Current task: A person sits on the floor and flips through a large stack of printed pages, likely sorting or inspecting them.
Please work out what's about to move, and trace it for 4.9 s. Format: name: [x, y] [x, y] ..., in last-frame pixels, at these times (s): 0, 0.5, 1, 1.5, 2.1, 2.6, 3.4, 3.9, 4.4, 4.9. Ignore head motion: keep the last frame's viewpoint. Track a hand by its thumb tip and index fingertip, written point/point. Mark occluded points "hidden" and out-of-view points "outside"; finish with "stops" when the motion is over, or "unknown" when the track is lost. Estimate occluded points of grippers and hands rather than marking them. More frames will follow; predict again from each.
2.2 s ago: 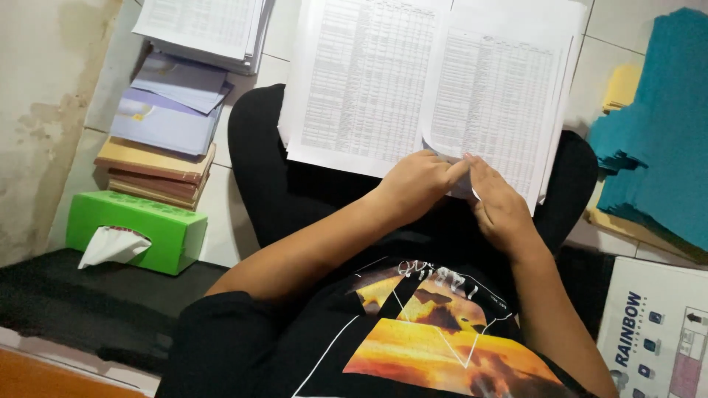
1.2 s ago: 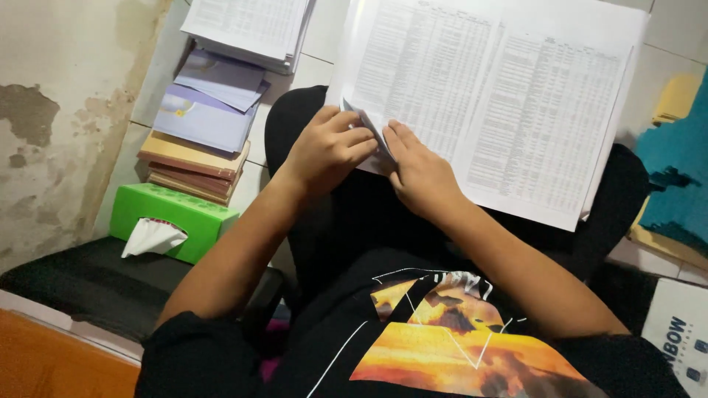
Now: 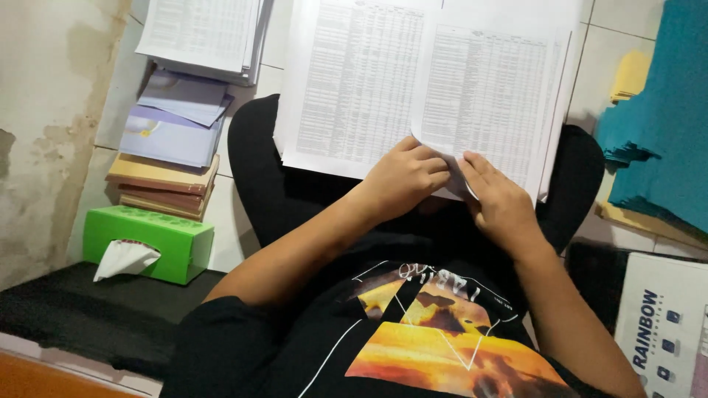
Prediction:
bundle of printed sheets: [489, 102] [389, 51] [362, 87] [612, 62] [491, 103] [488, 107] [372, 79] [550, 84] [489, 103] [388, 44]
left hand: [448, 180]/[446, 177] [324, 173]/[319, 154] [318, 152]/[316, 155] [437, 187]/[438, 173] [425, 195]/[421, 184] [401, 150]/[405, 130] [337, 129]/[341, 125] [433, 195]/[439, 172] [432, 174]/[433, 171] [320, 163]/[316, 148]
right hand: [467, 190]/[461, 161] [401, 108]/[384, 84] [346, 173]/[343, 132] [633, 130]/[640, 124] [494, 183]/[462, 152] [512, 164]/[500, 152] [370, 148]/[350, 130] [547, 154]/[562, 131] [500, 196]/[464, 155] [372, 117]/[354, 90]

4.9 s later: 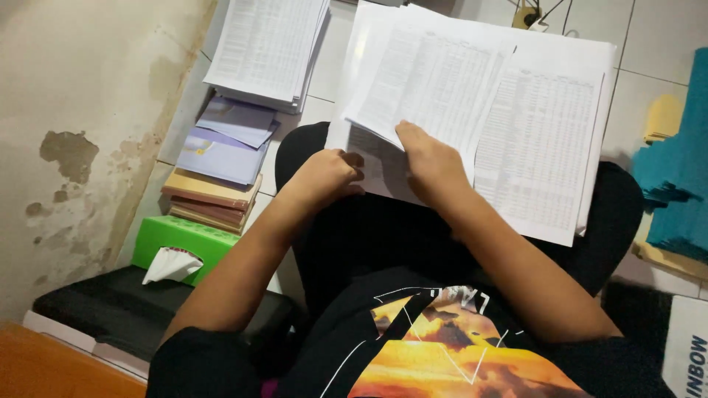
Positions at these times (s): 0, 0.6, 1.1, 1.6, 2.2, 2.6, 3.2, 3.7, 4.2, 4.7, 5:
bundle of printed sheets: [434, 88] [415, 106] [415, 109] [424, 108] [622, 82] [539, 141] [538, 139] [539, 54] [421, 112] [590, 81] [567, 107]
left hand: [359, 193]/[357, 178] [356, 185]/[348, 180] [347, 177]/[349, 179] [358, 155]/[362, 159] [469, 218]/[471, 201] [469, 220]/[457, 208] [470, 209]/[465, 208] [365, 185]/[359, 156] [357, 175]/[357, 173] [463, 193]/[469, 183] [458, 215]/[462, 193]
right hand: [413, 153]/[399, 128] [405, 178]/[387, 152] [406, 178]/[389, 151] [381, 188]/[389, 154] [593, 176]/[603, 156] [525, 219]/[498, 186] [502, 221]/[495, 186] [552, 138]/[549, 104] [379, 179]/[383, 152] [633, 119]/[626, 140] [537, 179]/[523, 156]

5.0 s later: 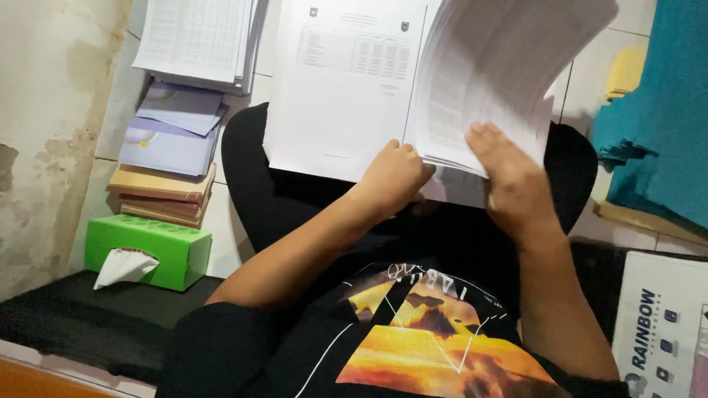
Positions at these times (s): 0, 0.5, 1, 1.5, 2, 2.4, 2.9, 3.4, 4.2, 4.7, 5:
bundle of printed sheets: [503, 77] [487, 111] [487, 91] [355, 70] [338, 75] [354, 91] [531, 58] [471, 99] [353, 78] [352, 68] [595, 48]
left hand: [416, 198]/[418, 175] [413, 190]/[409, 188] [339, 154]/[335, 133] [307, 166]/[295, 157] [288, 157]/[295, 156] [306, 131]/[306, 136] [423, 196]/[419, 177] [434, 172]/[428, 177] [308, 175]/[301, 167] [325, 117]/[329, 104] [427, 197]/[430, 172]
right hand: [480, 158]/[465, 134] [479, 200]/[452, 160] [513, 161]/[513, 148] [346, 149]/[337, 123] [342, 158]/[326, 133] [352, 159]/[342, 136] [548, 118]/[550, 90] [444, 185]/[445, 153] [331, 148]/[333, 136] [386, 103]/[379, 120] [627, 103]/[641, 96]

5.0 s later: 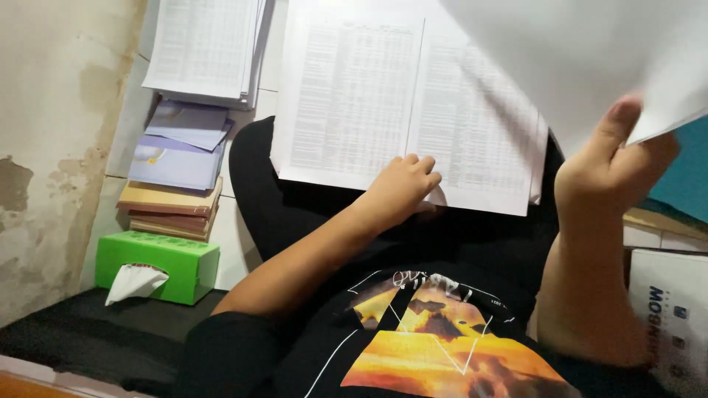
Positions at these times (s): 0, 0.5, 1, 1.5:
bundle of printed sheets: [586, 61] [477, 113] [474, 113] [476, 103]
left hand: [428, 207]/[429, 183] [426, 181]/[427, 184] [424, 188]/[427, 176] [333, 170]/[328, 153]
right hand: [621, 112]/[634, 105] [452, 195]/[448, 160] [475, 191]/[453, 162] [497, 153]/[501, 151]

